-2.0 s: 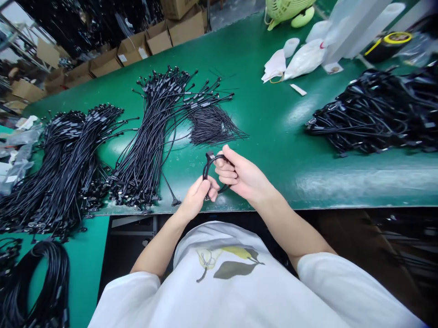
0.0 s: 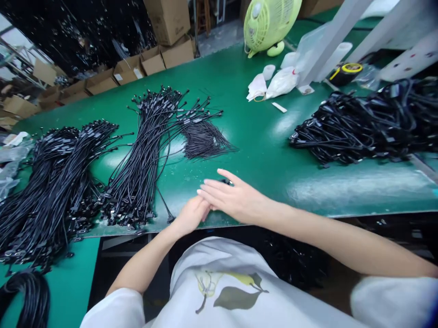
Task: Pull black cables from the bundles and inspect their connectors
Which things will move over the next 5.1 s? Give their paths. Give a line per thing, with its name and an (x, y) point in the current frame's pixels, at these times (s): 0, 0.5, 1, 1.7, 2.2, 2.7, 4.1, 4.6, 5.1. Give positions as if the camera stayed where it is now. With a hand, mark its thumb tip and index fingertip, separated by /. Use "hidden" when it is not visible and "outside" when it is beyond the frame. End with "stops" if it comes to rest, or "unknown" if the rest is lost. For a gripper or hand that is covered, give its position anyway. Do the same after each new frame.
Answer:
black cable with connectors: (225, 183) (210, 204) (205, 202) (199, 178) (220, 181) (223, 189) (207, 189) (215, 206) (215, 203)
left hand: (212, 196)/(209, 208) (212, 208)/(209, 214) (208, 200)/(208, 212) (199, 184)/(206, 180) (211, 199)/(208, 204) (225, 187)/(220, 188) unknown
right hand: (215, 198)/(201, 192) (216, 201)/(220, 204) (207, 202)/(209, 200) (209, 185)/(209, 191) (205, 203)/(207, 201) (208, 206)/(207, 202) (212, 189)/(214, 198) (220, 211)/(220, 212) (219, 210)/(217, 210)

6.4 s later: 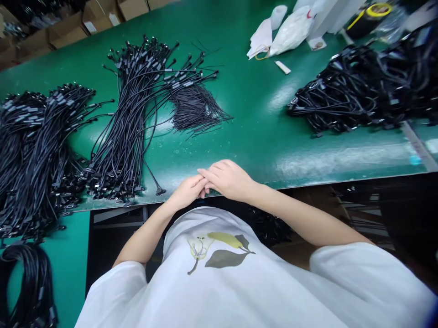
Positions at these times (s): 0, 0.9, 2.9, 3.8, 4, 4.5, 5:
black cable with connectors: hidden hidden outside (144, 127) (174, 170) (185, 167) (189, 173)
left hand: (210, 177)/(207, 191) (190, 185)/(194, 179) outside (87, 143)/(92, 130) (169, 167)/(179, 166) (178, 161)/(187, 169) (202, 184)/(202, 184)
right hand: (204, 185)/(200, 173) (387, 65)/(435, 38) (145, 37)/(146, 44) (220, 155)/(215, 154) (204, 202)/(212, 207) (189, 143)/(194, 154) (183, 160)/(185, 159)

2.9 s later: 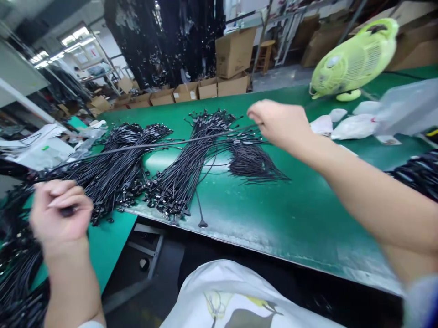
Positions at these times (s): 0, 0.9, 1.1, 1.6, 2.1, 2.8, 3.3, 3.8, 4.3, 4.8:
black cable with connectors: (157, 145) (227, 167) (245, 207) (254, 208) (259, 215) (278, 246) (280, 233) (257, 247) (253, 248) (244, 237)
left hand: (46, 178)/(57, 190) (188, 166)/(195, 159) (249, 203)/(250, 206) (251, 201)/(253, 212) (270, 230)/(264, 232) (292, 232)/(280, 242) (300, 248)/(282, 247) (265, 236)/(259, 250) (267, 238)/(260, 251) (263, 226)/(258, 238)
right hand: (251, 120)/(246, 122) (287, 210)/(277, 207) (271, 251)/(276, 261) (266, 190)/(263, 200) (262, 202)/(257, 202) (289, 192)/(269, 201) (293, 192)/(275, 197) (265, 238)/(257, 232) (263, 239)/(267, 243) (264, 231)/(262, 230)

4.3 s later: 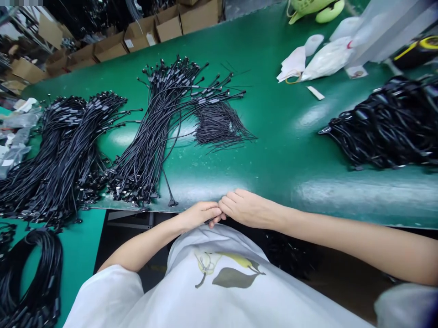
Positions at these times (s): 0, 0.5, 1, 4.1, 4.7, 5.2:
black cable with connectors: (216, 219) (207, 211) (194, 169) (223, 181) (224, 177) (216, 192)
left hand: (226, 209)/(223, 219) (223, 198)/(220, 208) (198, 172)/(199, 179) (218, 185)/(222, 172) (218, 180)/(222, 169) (217, 180)/(223, 184)
right hand: (226, 208)/(230, 209) (226, 200)/(225, 199) (248, 129)/(247, 132) (218, 186)/(230, 202) (213, 189)/(214, 168) (223, 177)/(219, 174)

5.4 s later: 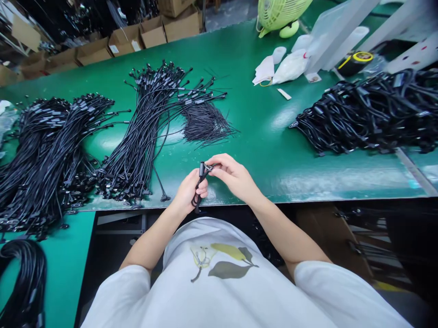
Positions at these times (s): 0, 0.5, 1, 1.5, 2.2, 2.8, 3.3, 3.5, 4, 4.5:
black cable with connectors: (201, 183) (201, 189) (201, 188) (202, 180) (199, 174) (199, 166) (198, 166) (196, 168) (203, 181) (206, 179)
left hand: (206, 169)/(206, 172) (203, 176)/(212, 184) (199, 172)/(209, 183) (206, 180)/(204, 167) (200, 173)/(196, 162) (198, 168)/(200, 161) (196, 163)/(199, 154) (195, 164)/(194, 150) (203, 169)/(205, 163) (206, 176)/(210, 168)
right hand: (212, 169)/(206, 166) (215, 175)/(211, 183) (209, 183)/(205, 174) (212, 176)/(203, 170) (202, 175)/(197, 165) (202, 169)/(200, 162) (201, 171)/(195, 162) (198, 176)/(196, 163) (204, 168)/(199, 164) (205, 182)/(203, 167)

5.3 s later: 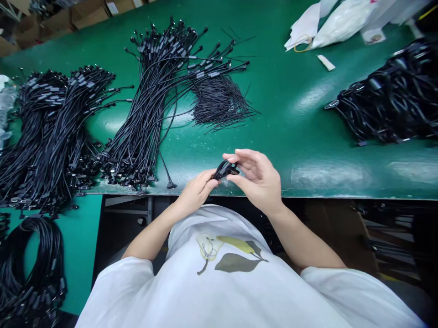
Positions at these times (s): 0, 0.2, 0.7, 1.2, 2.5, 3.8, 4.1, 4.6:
black cable with connectors: (222, 170) (223, 166) (223, 153) (222, 161) (214, 166) (225, 168) (224, 169) (227, 162)
left hand: (221, 181)/(223, 178) (219, 171)/(224, 175) (222, 158)/(228, 161) (222, 159)/(225, 155) (208, 156)/(222, 151) (223, 168)/(227, 167) (224, 170)/(227, 170) (221, 175)/(223, 182)
right hand: (228, 176)/(232, 154) (230, 174)/(238, 139) (229, 166)/(229, 149) (240, 153)/(235, 146) (243, 153)/(229, 148) (221, 178)/(213, 152) (221, 173)/(209, 163) (236, 143)/(227, 139)

